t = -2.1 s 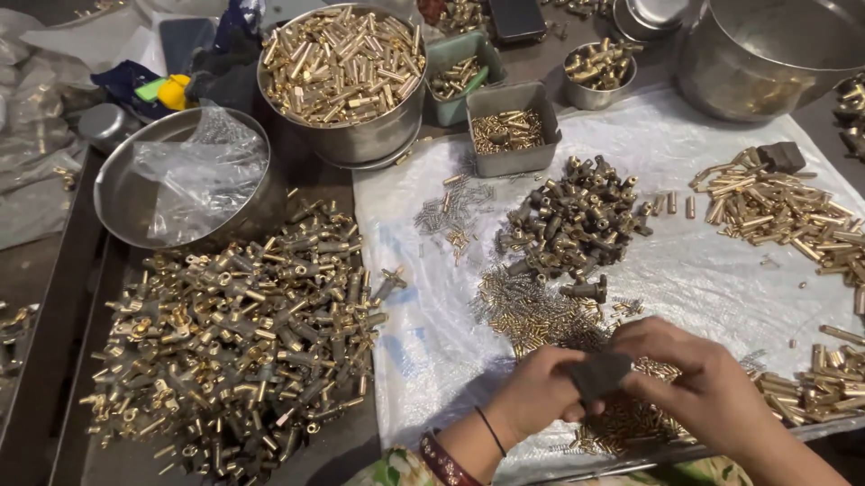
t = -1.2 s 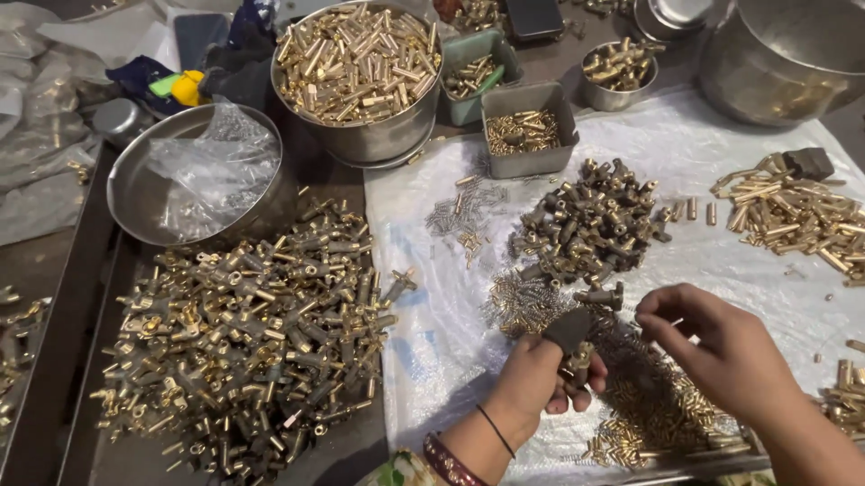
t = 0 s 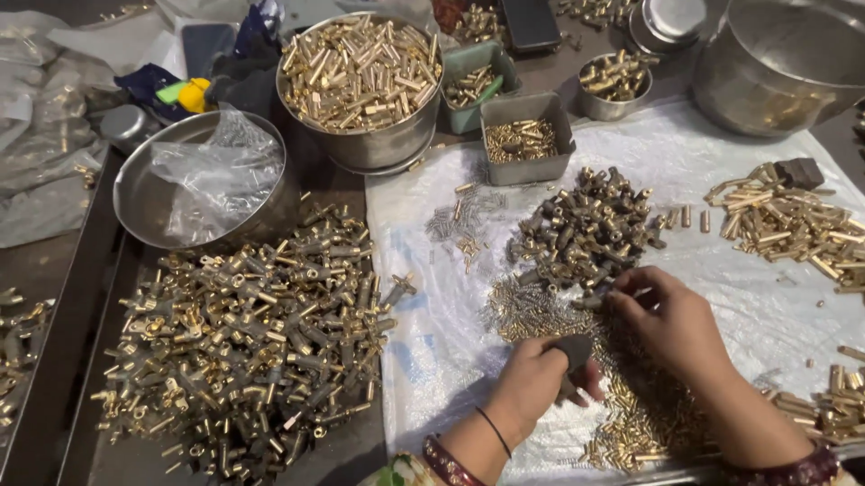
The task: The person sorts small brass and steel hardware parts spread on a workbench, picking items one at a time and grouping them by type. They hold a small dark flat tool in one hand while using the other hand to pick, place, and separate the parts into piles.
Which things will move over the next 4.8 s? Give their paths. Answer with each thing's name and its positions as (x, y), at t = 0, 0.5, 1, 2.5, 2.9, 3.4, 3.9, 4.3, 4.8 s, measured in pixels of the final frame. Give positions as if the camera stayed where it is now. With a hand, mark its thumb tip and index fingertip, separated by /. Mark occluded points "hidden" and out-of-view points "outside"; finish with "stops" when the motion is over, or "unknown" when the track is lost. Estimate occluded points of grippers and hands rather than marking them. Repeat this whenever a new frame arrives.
grey and brass flanged fitting: (595, 300) (579, 337) (589, 364) (591, 366) (596, 376) (594, 371) (583, 399) (576, 386) (567, 370)
left hand: (572, 353)/(585, 369) (592, 368)/(603, 343) (608, 383)/(608, 365) (591, 395)/(592, 361) (604, 402)/(605, 379) (595, 402)/(602, 386) (602, 379)/(613, 393) (613, 390)/(623, 408) (568, 333)/(595, 379)
right hand: (615, 300)/(623, 285) (628, 319)/(632, 304) (639, 327)/(625, 316) (633, 367)/(621, 358) (626, 365)/(621, 361) (622, 371)/(617, 360) (618, 373)/(605, 356) (605, 322)/(588, 300) (593, 325)/(594, 308)

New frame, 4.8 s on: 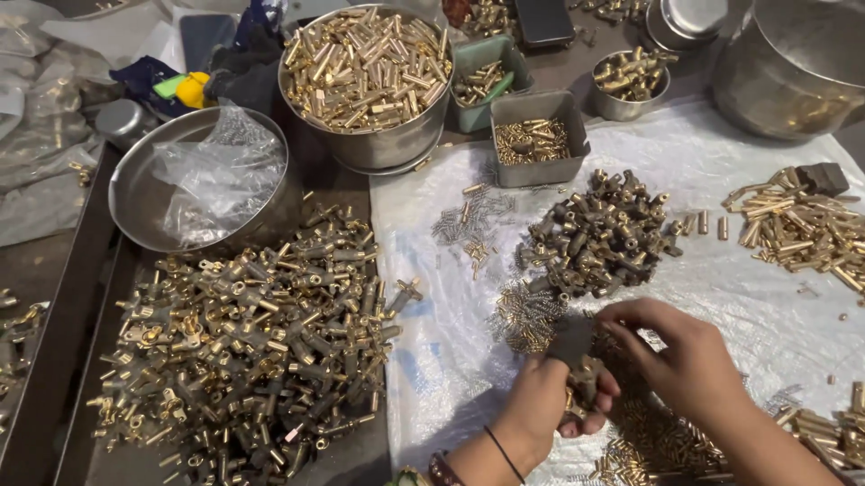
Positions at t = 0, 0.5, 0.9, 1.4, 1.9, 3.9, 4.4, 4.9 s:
grey and brass flanged fitting: hidden hidden (632, 270) (582, 359) (586, 353) (591, 369) stops
left hand: (581, 341)/(610, 390) (572, 350)/(594, 365) (605, 373)/(619, 397) (600, 375)/(594, 346) (599, 367)/(610, 345) (616, 387)/(627, 374) stops
right hand: (607, 332)/(608, 315) (607, 385)/(608, 363) (652, 290)/(654, 274) (657, 328)/(652, 303) (622, 352)/(619, 329) outside outside (863, 359)/outside

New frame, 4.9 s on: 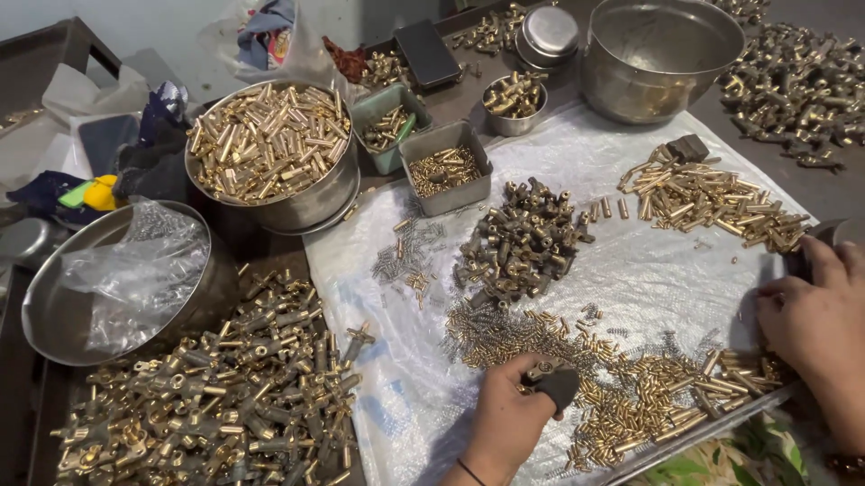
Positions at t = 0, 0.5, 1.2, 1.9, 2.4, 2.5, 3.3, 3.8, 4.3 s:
grey and brass flanged fitting: (541, 371) (561, 379) (567, 394) (546, 404) (543, 396) (541, 394) hidden hidden hidden
grey and brass flanged fitting: hidden hidden hidden hidden hidden hidden hidden (575, 263) (539, 347)
left hand: (566, 385)/(571, 372) (574, 399)/(571, 374) (578, 414)/(591, 402) (551, 361)/(568, 385) (536, 341)/(561, 381) (536, 342)/(558, 374) (535, 351)/(546, 370) (546, 355)/(547, 390) (554, 366)/(543, 342)
right hand: (763, 299)/(767, 282) (599, 376)/(591, 366) (588, 388)/(574, 367) (597, 325)/(591, 303) (587, 374)/(576, 358) (579, 385)/(571, 370) (563, 391)/(568, 376) (589, 266)/(584, 251) (564, 340)/(556, 311)

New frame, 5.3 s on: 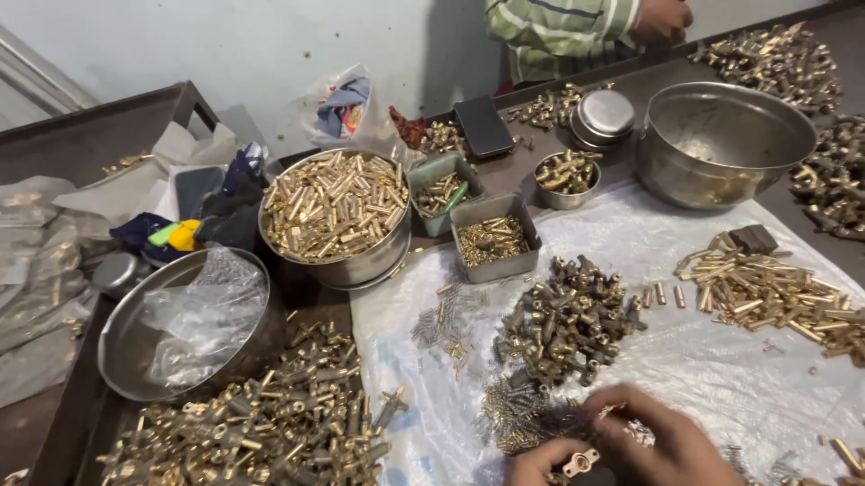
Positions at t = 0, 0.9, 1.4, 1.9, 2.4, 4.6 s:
grey and brass flanged fitting: (581, 463) (574, 461) (586, 477) outside hidden hidden
left hand: (587, 473)/(591, 452) (599, 471)/(598, 456) outside/(613, 481) outside/(601, 482) outside (671, 389)/(704, 382)
right hand: (601, 423)/(594, 405) (666, 311)/(649, 283) (724, 395)/(727, 376) (625, 472)/(615, 460) outside/(615, 468) outside

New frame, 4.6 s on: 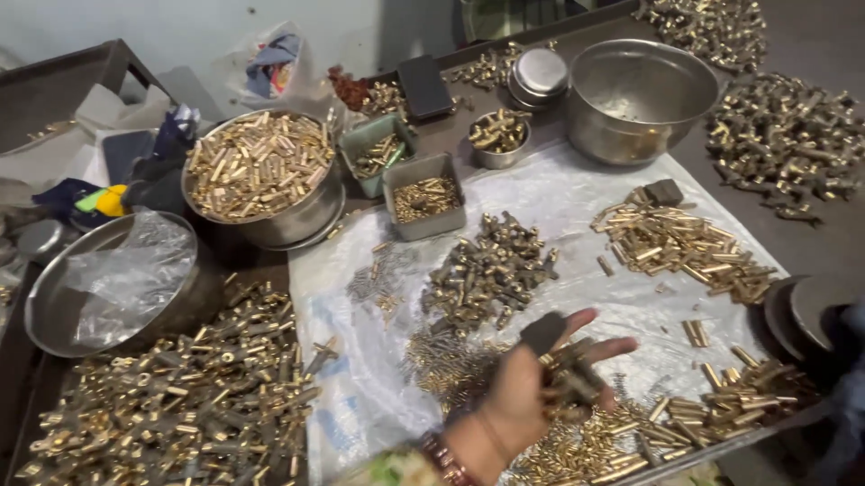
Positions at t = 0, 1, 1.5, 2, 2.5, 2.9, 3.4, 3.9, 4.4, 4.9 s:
blue cloth: (852, 321) (851, 288) (841, 299) (798, 332) hidden hidden hidden hidden hidden hidden
handful of grey and brass fittings: (570, 381) (750, 344) (736, 358) (507, 340) hidden hidden hidden hidden hidden hidden
grey and brass flanged fitting: hidden hidden hidden hidden hidden hidden (522, 316) (513, 327) (456, 360) (467, 356)
left hand: (553, 316)/(594, 308) (723, 290)/(769, 311) (707, 296)/(766, 310) (482, 290)/(522, 299) (190, 337)/(169, 312) (329, 327)/(299, 280) (475, 371)/(493, 359) (474, 354)/(494, 356) (475, 367)/(471, 340) (485, 365)/(491, 343)
right hand: (837, 385)/(846, 369) (805, 303)/(795, 303) (821, 304)/(820, 291) (793, 332)/(796, 319) unknown

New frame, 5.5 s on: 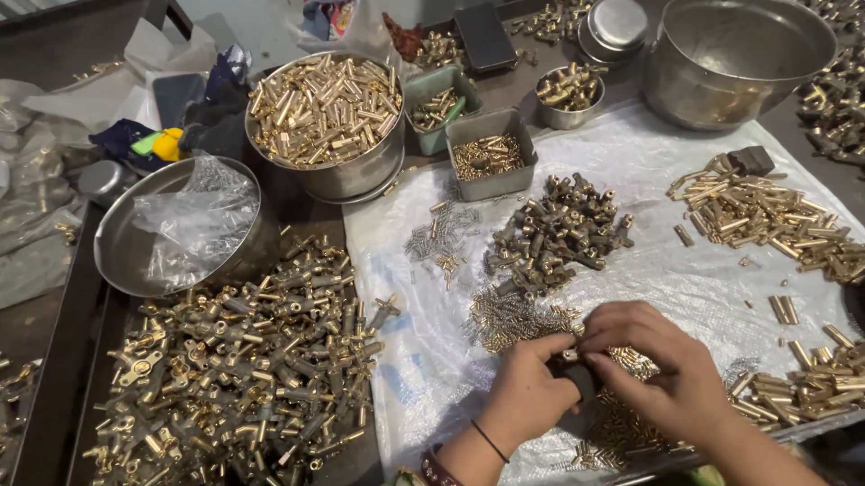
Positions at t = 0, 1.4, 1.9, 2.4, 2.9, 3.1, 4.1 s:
grey and brass flanged fitting: (570, 354) (582, 366) (573, 369) (564, 368) (554, 368) (553, 376) hidden
left hand: (577, 384)/(590, 354) (581, 396)/(594, 376) (598, 399)/(606, 389) (608, 409)/(616, 413) (553, 332)/(570, 375) (557, 339)/(573, 373) (555, 337)/(569, 357)
right hand: (604, 354)/(602, 337) (610, 340)/(604, 335) (613, 369)/(596, 352) (577, 319)/(569, 302) (577, 322)/(569, 314) (576, 327)/(571, 313) (607, 286)/(604, 270)

